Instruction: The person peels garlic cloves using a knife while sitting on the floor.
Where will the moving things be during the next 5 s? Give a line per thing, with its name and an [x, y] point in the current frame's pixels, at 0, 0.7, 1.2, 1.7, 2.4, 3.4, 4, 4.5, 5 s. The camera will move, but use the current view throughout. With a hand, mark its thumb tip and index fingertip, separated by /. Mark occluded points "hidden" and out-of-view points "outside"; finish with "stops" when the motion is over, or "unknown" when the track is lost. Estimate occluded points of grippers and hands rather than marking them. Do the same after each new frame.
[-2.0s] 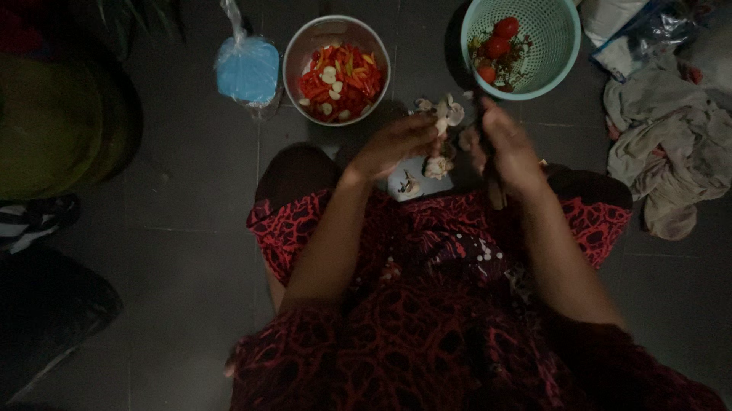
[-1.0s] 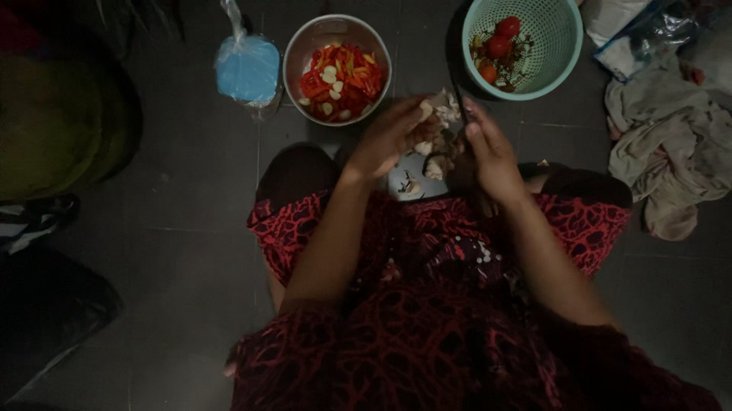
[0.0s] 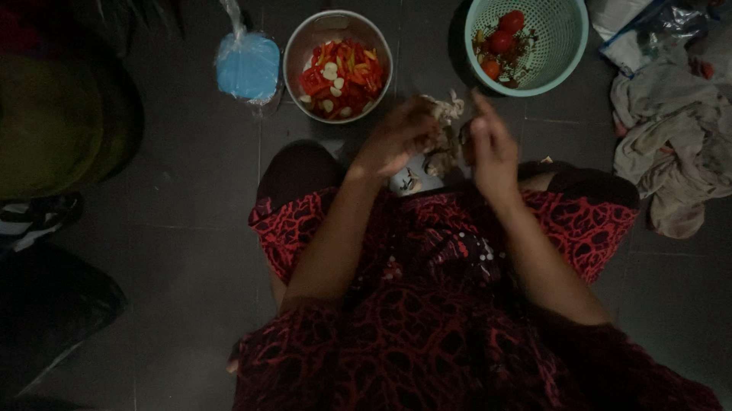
knife with wooden handle: [470, 139] [440, 129] [483, 139] [453, 119] [477, 132] [455, 116] [444, 131] [443, 127] [438, 125]
left hand: [429, 116]/[436, 108] [421, 111]/[431, 105] [430, 116]/[442, 109] [429, 114]/[436, 106] [432, 120]/[432, 96] [401, 100]/[401, 101] [421, 106]/[432, 93] [419, 104]/[433, 95] [416, 110]/[428, 105]
right hand: [476, 121]/[479, 94] [447, 144]/[442, 115] [486, 111]/[488, 80] [459, 133]/[454, 108] [482, 112]/[478, 91] [462, 127]/[458, 111] [445, 141]/[444, 101] [441, 141]/[443, 102] [438, 143]/[441, 110]

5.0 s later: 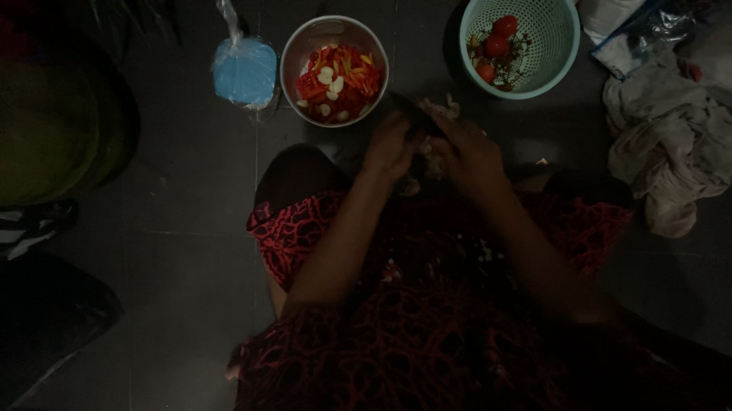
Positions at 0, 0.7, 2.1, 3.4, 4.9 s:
knife with wooden handle: [432, 127] [439, 130] [440, 130] [467, 118] [465, 127]
left hand: [411, 112]/[423, 106] [414, 110]/[427, 106] [416, 105]/[434, 100] [402, 125]/[418, 96] [439, 116]/[435, 96]
right hand: [433, 144]/[435, 111] [437, 145]/[438, 107] [440, 142]/[450, 99] [458, 117]/[459, 108] [460, 126]/[454, 98]

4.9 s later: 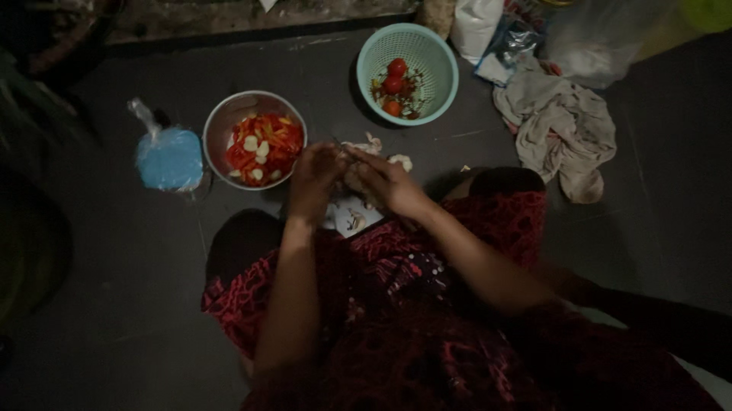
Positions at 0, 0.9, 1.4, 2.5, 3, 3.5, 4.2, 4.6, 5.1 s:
knife with wooden handle: [366, 168] [358, 160] [367, 166] [362, 162] [379, 171] [367, 171] [360, 176] stops
left hand: [342, 164]/[334, 148] [334, 161]/[332, 151] [334, 159]/[335, 147] [336, 164]/[339, 149] [331, 160]/[335, 158] [255, 140]/[252, 132] [320, 213]/[315, 207] [317, 221]/[311, 212] [312, 166]/[314, 160]
right hand: [360, 169]/[349, 147] [370, 161]/[353, 153] [367, 167]/[355, 149] [363, 168]/[350, 154] [380, 153]/[370, 141] [366, 163]/[361, 155] [359, 161]/[352, 168] stops

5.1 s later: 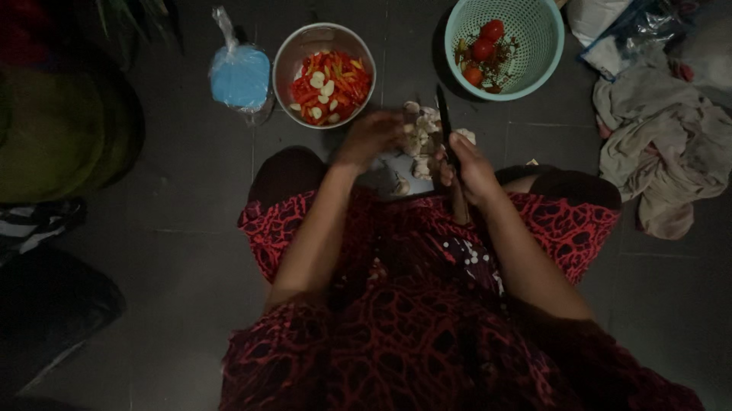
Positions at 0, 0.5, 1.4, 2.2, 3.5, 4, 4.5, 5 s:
knife with wooden handle: [450, 148] [432, 137] [412, 135] [423, 141] [427, 128] [434, 136] [434, 131] [436, 140]
garlic clove: hidden [417, 123] [393, 138] [411, 118] [417, 118] [426, 136] [416, 114] [420, 122]
left hand: [402, 125]/[404, 119] [407, 123]/[418, 116] [407, 136]/[416, 123] [401, 112]/[416, 104] [411, 122]/[416, 115] [415, 134]/[422, 132] [409, 115]/[414, 109] [409, 118]/[415, 112]
right hand: [454, 134]/[443, 137] [431, 133]/[427, 115] [410, 149]/[409, 118] [416, 150]/[429, 108] [427, 134]/[425, 113] [438, 124]/[424, 130] [437, 131]/[427, 112] [441, 125]/[424, 124]

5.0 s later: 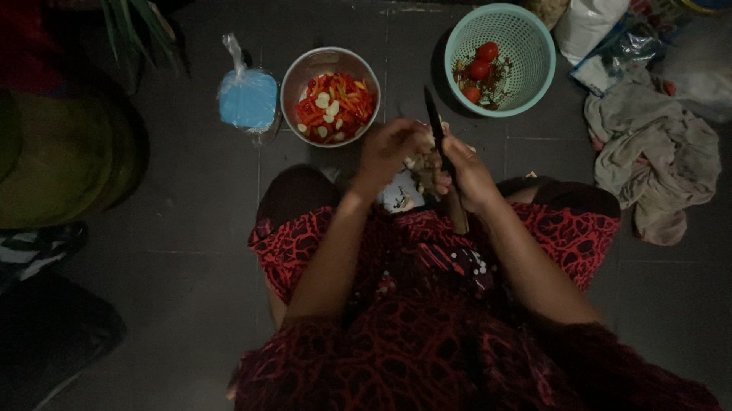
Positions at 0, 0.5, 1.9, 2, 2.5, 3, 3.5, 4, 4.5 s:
knife with wooden handle: [443, 154] [447, 183] [459, 179] [457, 178] [465, 160] [455, 173] [444, 173] [453, 164] [447, 162]
partial garlic bulb: [435, 177] [435, 177] [435, 177] [435, 177] [435, 177] [435, 177] [435, 177] [422, 148] [418, 155]
pile of garlic skins: [423, 158] [423, 158] [423, 158] [423, 158] [423, 158] [423, 158] [411, 139] [414, 131] [415, 132]
left hand: [417, 135]/[422, 129] [420, 97]/[426, 62] [437, 118]/[439, 75] [440, 126]/[445, 74] [383, 185]/[369, 169] [372, 202]/[357, 193] [407, 175]/[398, 162] [417, 146]/[404, 117] [423, 160]/[422, 144]
right hand: [447, 140]/[430, 139] [452, 162]/[444, 183] [465, 157]/[448, 171] [465, 158]/[448, 170] [458, 150]/[450, 153] [446, 163]/[437, 163] [437, 167]/[438, 158] [440, 158]/[436, 159] [431, 155]/[430, 162]

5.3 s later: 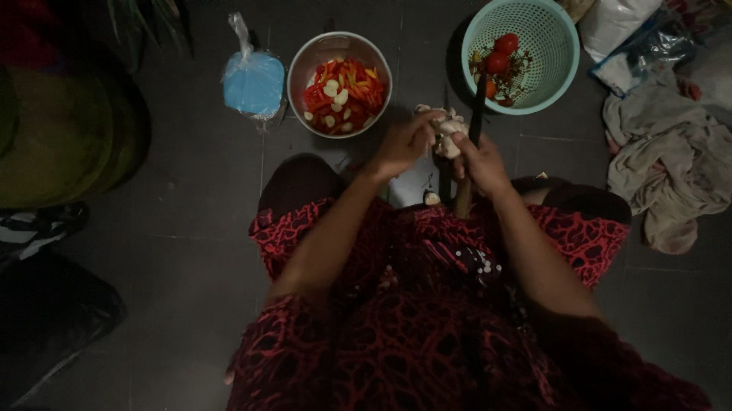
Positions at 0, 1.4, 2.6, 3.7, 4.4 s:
knife with wooden handle: [472, 143] [435, 135] [442, 131] [449, 143] [436, 145]
garlic clove: hidden [413, 137] [442, 121] [435, 132] [431, 131]
left hand: [429, 132]/[442, 116] [415, 115]/[424, 108] [429, 120]/[439, 125] [423, 121]/[435, 132] [418, 129]/[429, 121]
right hand: [455, 134]/[447, 138] [428, 143]/[436, 107] [440, 135]/[446, 111] [451, 123]/[447, 112] [433, 152]/[441, 130]

